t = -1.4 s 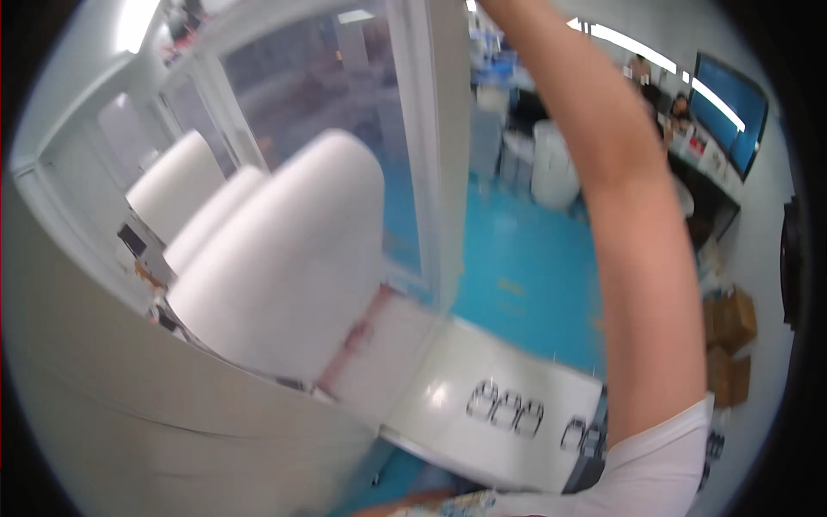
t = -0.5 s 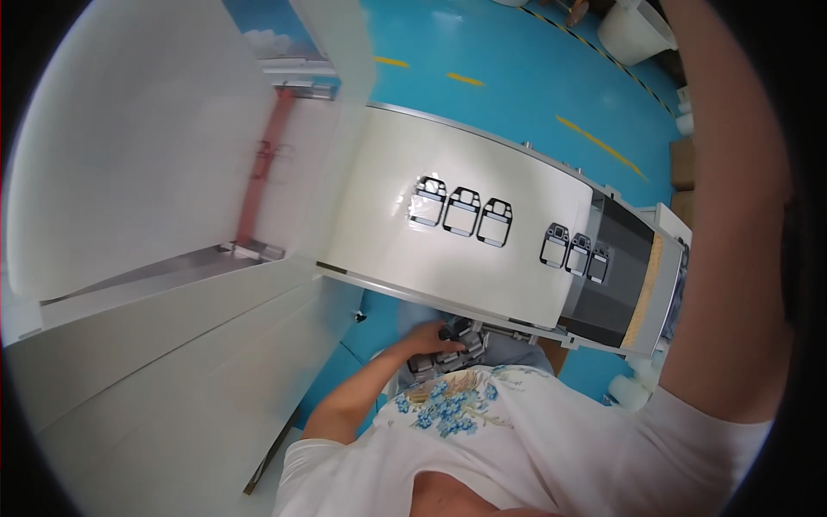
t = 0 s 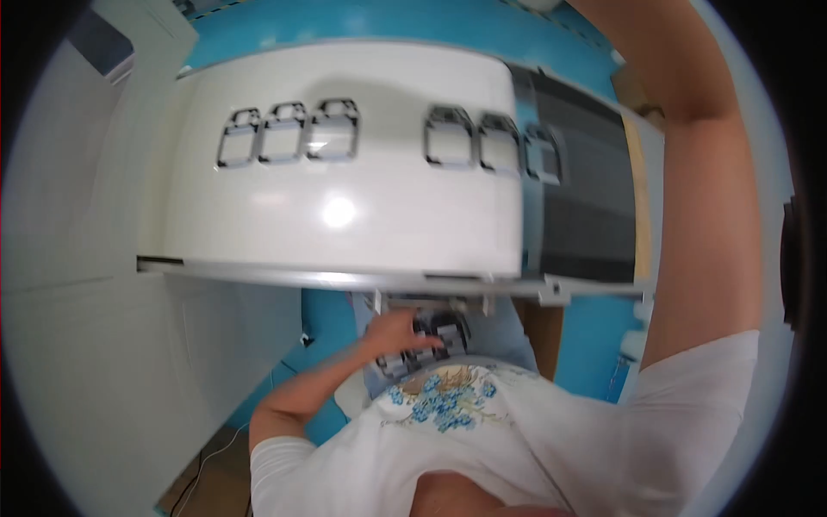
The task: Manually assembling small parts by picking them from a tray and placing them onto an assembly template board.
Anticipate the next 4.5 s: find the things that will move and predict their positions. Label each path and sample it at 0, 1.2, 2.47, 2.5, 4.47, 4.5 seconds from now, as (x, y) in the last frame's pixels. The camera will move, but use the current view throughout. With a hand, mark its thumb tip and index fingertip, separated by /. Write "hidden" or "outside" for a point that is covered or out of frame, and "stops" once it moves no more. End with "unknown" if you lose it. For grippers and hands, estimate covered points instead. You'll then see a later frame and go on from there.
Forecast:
stack of clear sheets with black frames: (424, 344) (484, 339) stops
clear backing film: hidden (492, 150) (460, 150) (460, 152) (634, 337) (612, 348)
left hand: (437, 348)/(424, 305) (425, 157)/(402, 138) (351, 117)/(392, 109) (350, 117)/(392, 108) (423, 168)/(464, 156) (443, 205)/(486, 196)
right hand: outside (411, 113)/(410, 94) (468, 154)/(466, 152) (469, 155)/(468, 154) (647, 333)/(652, 328) (627, 338)/(633, 332)

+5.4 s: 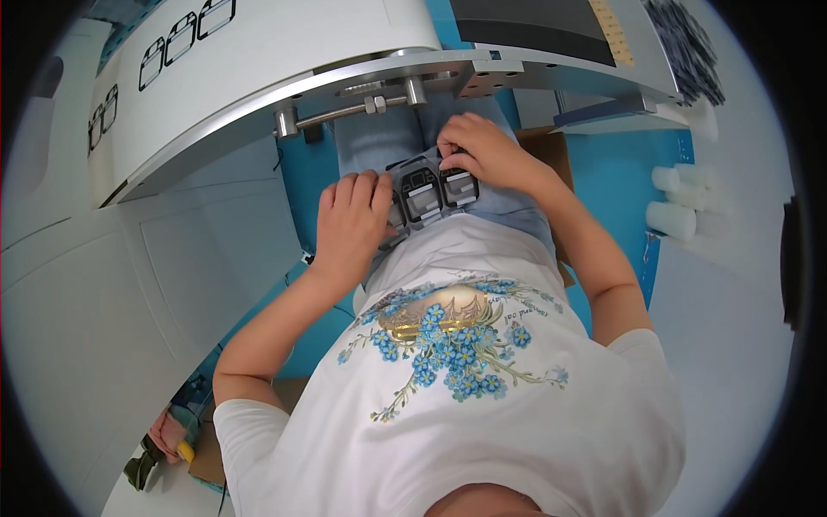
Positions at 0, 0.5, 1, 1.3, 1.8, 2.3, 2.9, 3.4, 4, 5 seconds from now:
stack of clear sheets with black frames: (419, 194) (419, 204) (420, 204) (425, 205) (423, 205) (422, 203) (420, 217) (408, 214) (406, 216) (414, 219)
left hand: (384, 232)/(388, 174) (406, 179)/(411, 183) (413, 181)/(411, 190) (424, 182)/(424, 188) (418, 186)/(422, 190) (421, 180)/(420, 184) (412, 206)/(407, 204) (392, 202)/(390, 203) (393, 218)/(389, 211) (412, 231)/(402, 228)
right hand: (446, 165)/(452, 150) (446, 179)/(441, 166) (441, 186)/(438, 176) (444, 189)/(443, 178) (439, 187)/(439, 175) (435, 185)/(437, 173) (436, 200)/(432, 161) (423, 203)/(421, 164) (428, 206)/(422, 167) (471, 196)/(472, 169)

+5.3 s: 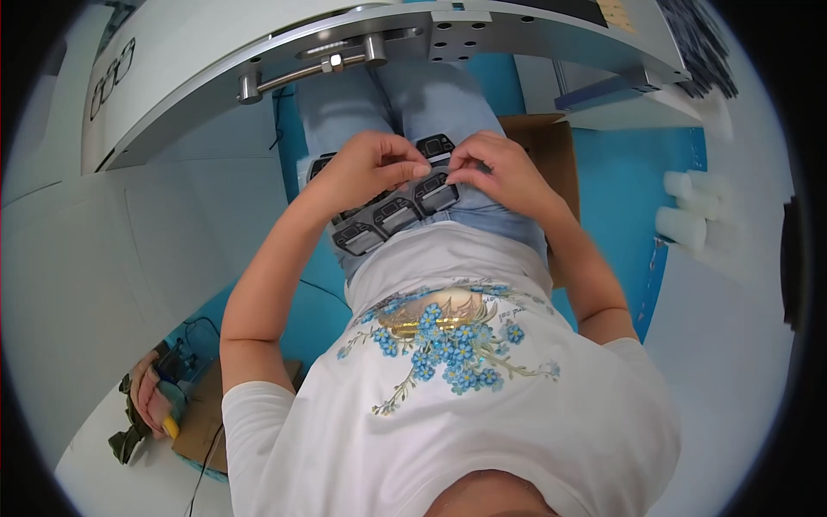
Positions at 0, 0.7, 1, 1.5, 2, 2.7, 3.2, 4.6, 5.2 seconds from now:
stack of clear sheets with black frames: (388, 196) (384, 198) (391, 191) (403, 189) stops
strip of three black frames: hidden hidden hidden (389, 167) (393, 179) (392, 184) (391, 171) (179, 0) (176, 9)
clear backing film: hidden hidden hidden hidden hidden hidden hidden outside (172, 30)
left hand: (426, 170)/(424, 174) (424, 174)/(424, 177) (402, 153)/(403, 143) (344, 169)/(342, 157) (329, 194)/(333, 187) (335, 198)/(329, 193) (333, 193)/(331, 189) (167, 27)/(162, 27) (136, 50)/(167, 21)
right hand: (454, 182)/(461, 167) (439, 190)/(441, 175) (438, 244)/(442, 232) (448, 139)/(456, 133) (463, 156)/(474, 154) (469, 159)/(467, 155) (472, 146)/(472, 141) outside (199, 13)/(195, 16)

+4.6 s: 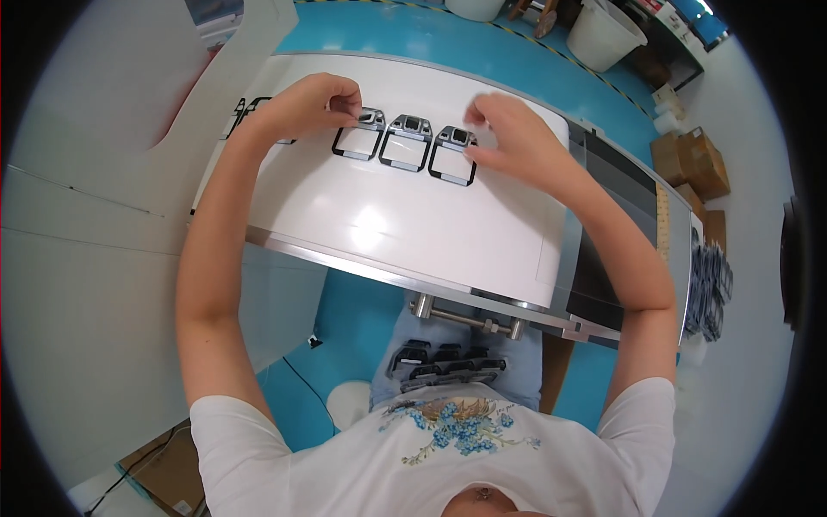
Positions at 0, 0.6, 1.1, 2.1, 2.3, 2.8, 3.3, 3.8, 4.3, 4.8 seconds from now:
stack of clear sheets with black frames: (447, 364) (447, 364) (447, 364) (447, 364) (447, 364) (447, 364) (447, 367) (446, 367) (466, 377) (472, 390)
clear backing film: (406, 134) (359, 139) (397, 176) (441, 203) (436, 215) (655, 375) hidden hidden hidden hidden
left hand: (351, 124)/(347, 118) (304, 112)/(350, 111) (367, 104)/(403, 119) (410, 111)/(449, 124) (418, 107)/(443, 121) (421, 120)/(460, 119) (460, 376)/(474, 335) (467, 388)/(473, 356) (479, 384)/(496, 359) (481, 392)/(485, 363)
right hand: (470, 140)/(472, 125) (394, 147)/(388, 148) (426, 163)/(415, 162) (468, 176)/(465, 178) (467, 184)/(464, 186) (708, 340)/(699, 339) (560, 368)/(566, 358) (522, 390)/(520, 387) (495, 397)/(511, 371) (497, 396)/(516, 374)

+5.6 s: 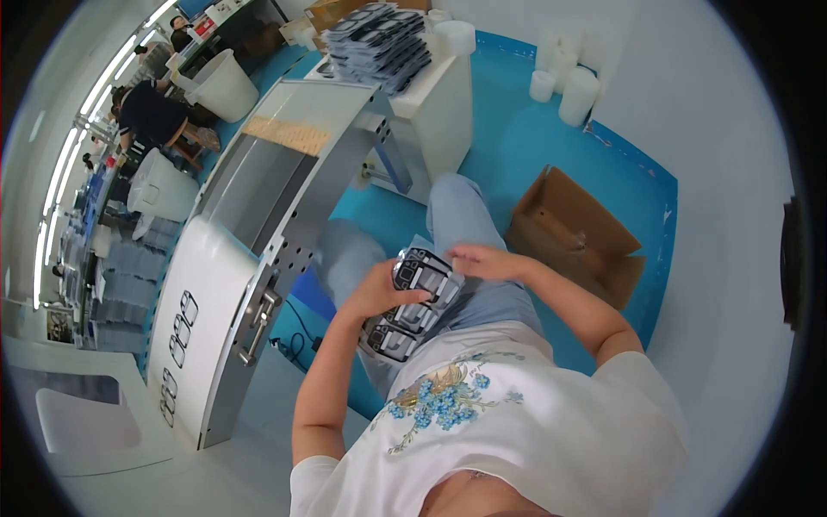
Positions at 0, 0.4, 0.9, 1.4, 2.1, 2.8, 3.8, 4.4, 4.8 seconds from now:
stack of clear sheets with black frames: (410, 305) (455, 200) (399, 225) (463, 345) (428, 252) (428, 252) hidden hidden hidden
left hand: (428, 297)/(423, 275) (446, 233)/(435, 217) (421, 275)/(403, 273) (497, 377)/(487, 361) (482, 209)/(475, 214) (516, 72)/(516, 84) (397, 33)/(408, 34) (327, 119)/(342, 117) (257, 220)/(269, 214)
right hand: (450, 275)/(445, 267) (470, 254)/(444, 240) (517, 225)/(517, 224) (549, 194)/(547, 193) (544, 113)/(545, 117) (499, 47)/(502, 54) (247, 131)/(247, 133) (162, 320)/(164, 321) (173, 453)/(173, 457)

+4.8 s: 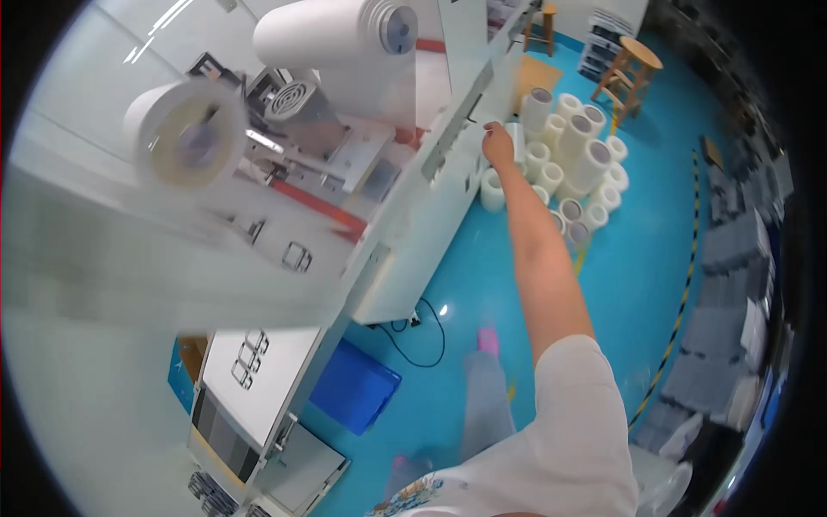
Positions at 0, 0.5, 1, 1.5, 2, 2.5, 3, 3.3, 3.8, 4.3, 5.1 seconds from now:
black hex key: hidden hidden (364, 461) (285, 448) (271, 440) (269, 440) (267, 432) (265, 433) (270, 442) (297, 456) (402, 243)
left hand: (297, 436)/(292, 437) (411, 501)/(408, 505) (378, 456)/(391, 452) (286, 456)/(290, 456) (268, 435)/(275, 430) (268, 435)/(271, 430) (268, 433)/(271, 428) (268, 433)/(272, 429) (268, 431)/(272, 428) (285, 444)/(301, 437) outside
right hand: (485, 133)/(485, 126) (504, 114)/(508, 114) (391, 473)/(386, 469) (290, 451)/(294, 448) (277, 443)/(277, 437) (275, 443)/(276, 438) (276, 431)/(275, 429) (269, 430)/(268, 428) (275, 445)/(282, 445) (303, 456)/(304, 453) (401, 261)/(409, 259)

